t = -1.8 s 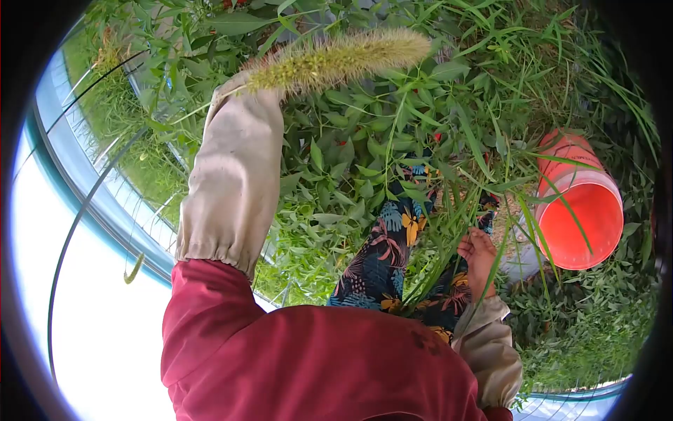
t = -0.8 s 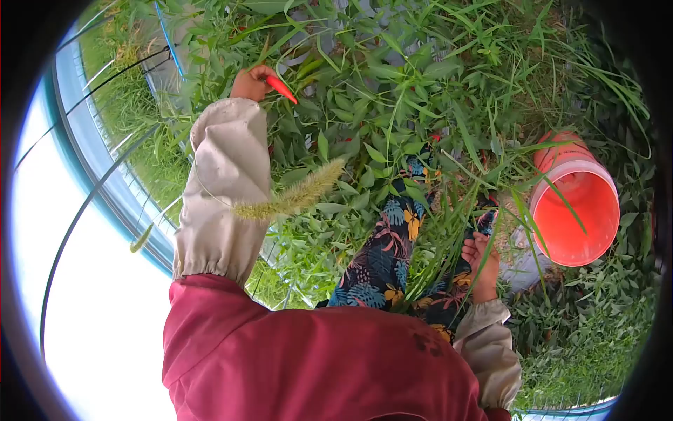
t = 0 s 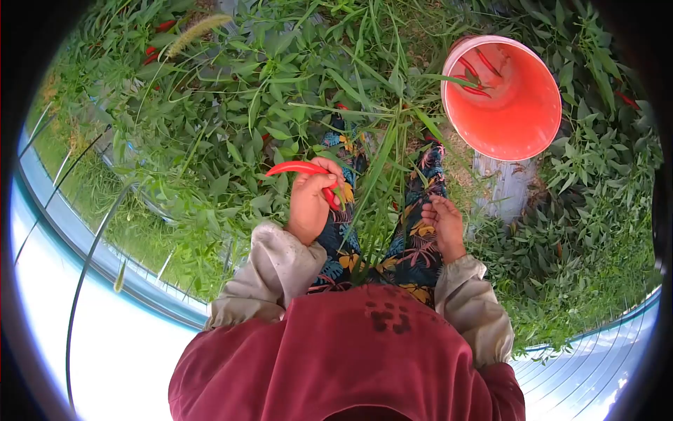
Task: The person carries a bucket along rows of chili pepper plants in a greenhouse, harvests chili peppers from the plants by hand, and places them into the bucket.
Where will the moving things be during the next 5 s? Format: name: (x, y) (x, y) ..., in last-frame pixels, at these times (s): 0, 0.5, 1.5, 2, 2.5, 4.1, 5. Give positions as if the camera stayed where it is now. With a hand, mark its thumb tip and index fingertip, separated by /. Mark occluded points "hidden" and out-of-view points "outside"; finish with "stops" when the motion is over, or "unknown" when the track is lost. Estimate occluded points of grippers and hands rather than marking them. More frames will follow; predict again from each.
orange bucket with white rim: (501, 98) (501, 98) outside outside stops
curved red chili peppers: (305, 171) (521, 204) hidden hidden hidden hidden hidden
left hand: (334, 181)/(337, 176) (511, 203)/(518, 183) (329, 214)/(330, 200) (330, 215)/(331, 202) (343, 207)/(342, 192) unknown
right hand: (437, 201)/(431, 197) (475, 208)/(470, 204) (465, 6)/(458, 4) outside (502, 249)/(497, 245) unknown

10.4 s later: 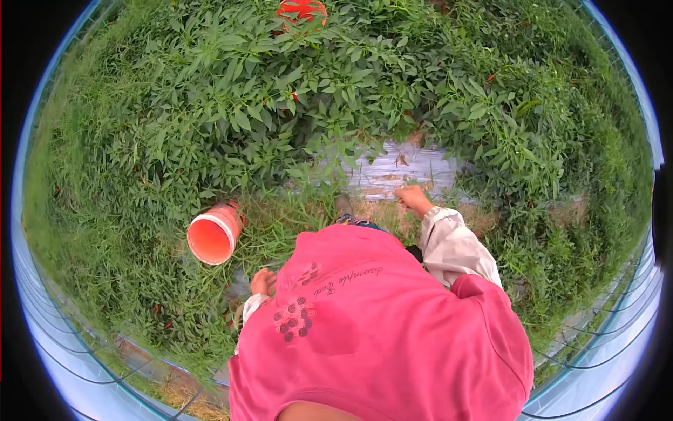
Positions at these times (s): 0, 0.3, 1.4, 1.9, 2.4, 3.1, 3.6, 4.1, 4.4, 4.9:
left hand: (264, 270)/(265, 266) (268, 262)/(269, 259) (257, 187)/(258, 187) (288, 166)/(287, 167) (360, 148)/(357, 151) (366, 148)/(364, 152) (365, 161)/(365, 165) (366, 171)/(366, 174) stops
right hand: (394, 193)/(399, 198) (409, 187)/(413, 193) (403, 173)/(408, 182) (458, 94)/(462, 99) (472, 93)/(472, 93) (466, 122)/(466, 118) (466, 119)/(465, 116) (440, 142)/(439, 142) (460, 152)/(462, 154) (462, 135)/(464, 135)

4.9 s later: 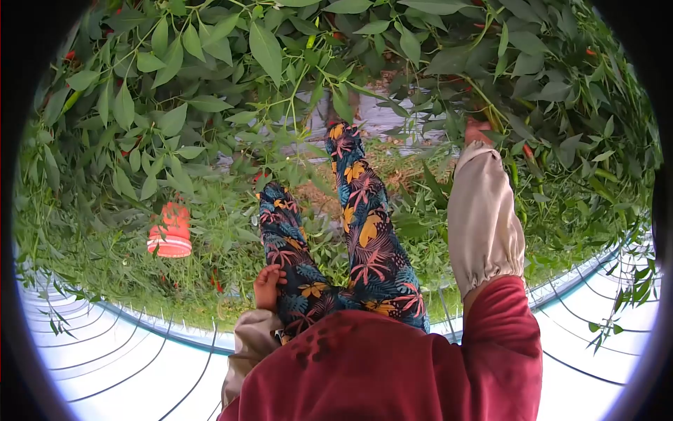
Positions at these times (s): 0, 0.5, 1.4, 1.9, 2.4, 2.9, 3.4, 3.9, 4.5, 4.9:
red chili pepper: hidden hidden (472, 191) (284, 387) (227, 416) (219, 348) (218, 328) (224, 320) (231, 312) (188, 329)
left hand: (275, 270)/(278, 266) (275, 269)/(278, 265) (272, 276)/(275, 270) (267, 370)/(274, 353) outside/(219, 419) (190, 347)/(198, 344) (198, 329)/(202, 325) (216, 304)/(226, 305) (217, 311)/(217, 308) (185, 337)/(186, 328)
right hand: (478, 109)/(482, 105) (460, 103)/(457, 97) (484, 158)/(471, 151) (273, 388)/(263, 380) outside (393, 301)/(390, 293) (370, 321)/(367, 313) (367, 327)/(364, 319) (265, 374)/(262, 360) (254, 359)/(257, 349)

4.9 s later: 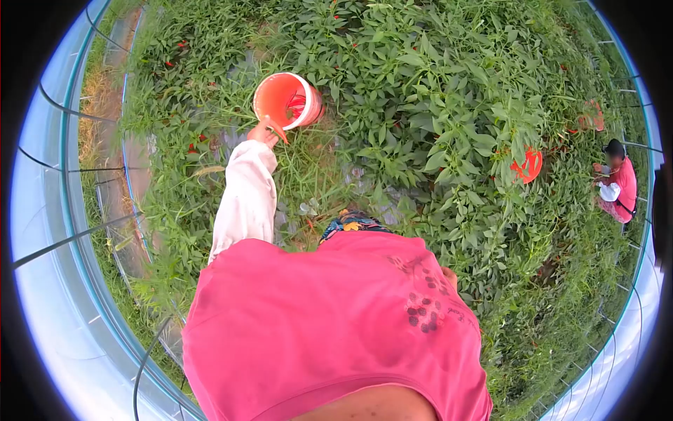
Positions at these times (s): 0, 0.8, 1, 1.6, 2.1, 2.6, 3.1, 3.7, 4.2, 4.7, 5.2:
orange bucket with white rim: (287, 102) (287, 102) (287, 102) (287, 102) (287, 102) (287, 102) (287, 102) (287, 102) (287, 102) (284, 115) (274, 83)
left hand: (268, 119)/(268, 123) (288, 212)/(291, 213) (296, 188)/(295, 187) (313, 194)/(312, 192) (314, 188)/(315, 186) (295, 141)/(295, 141) (254, 123)/(255, 127) (257, 149)/(257, 150) (289, 115)/(290, 117) (286, 128)/(290, 143) (275, 87)/(277, 89)
right hand: (437, 270)/(436, 270) (441, 258)/(439, 257) (441, 262)/(439, 262) (417, 289)/(416, 294) (424, 272)/(423, 272) (405, 257)/(408, 255) (393, 159)/(393, 159) (401, 142)/(400, 142) (398, 158)/(401, 158) (377, 132)/(375, 134) (360, 105)/(358, 108)

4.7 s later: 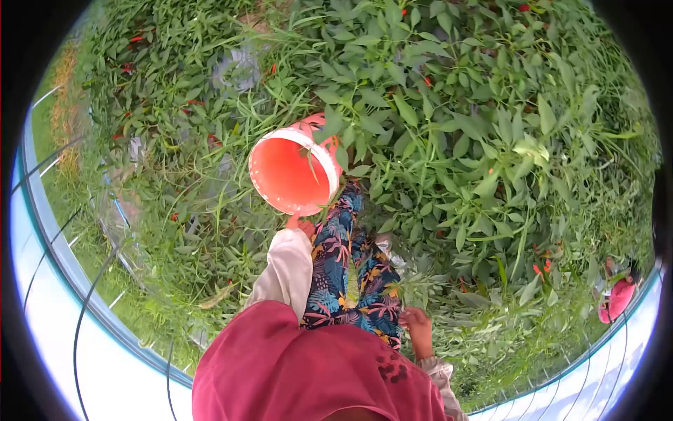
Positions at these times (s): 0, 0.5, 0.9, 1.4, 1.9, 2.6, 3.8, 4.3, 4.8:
orange bucket with white rim: (296, 168) (279, 129) (228, 45) (245, 23) stops
left hand: (297, 211)/(302, 221) (280, 169)/(284, 165) (228, 79)/(232, 74) (288, 76)/(289, 77) (302, 185)/(302, 181) (348, 181)/(351, 177) (221, 95)/(225, 96) (202, 109)/(207, 110) (275, 105)/(278, 107)
right hand: (408, 314)/(405, 309) (402, 285)/(398, 283) (399, 276)/(394, 273) (401, 278)/(396, 276) (379, 283)/(378, 281) (375, 282)/(373, 280) (393, 198)/(394, 204) (414, 100)/(411, 100) (399, 104)/(397, 106)

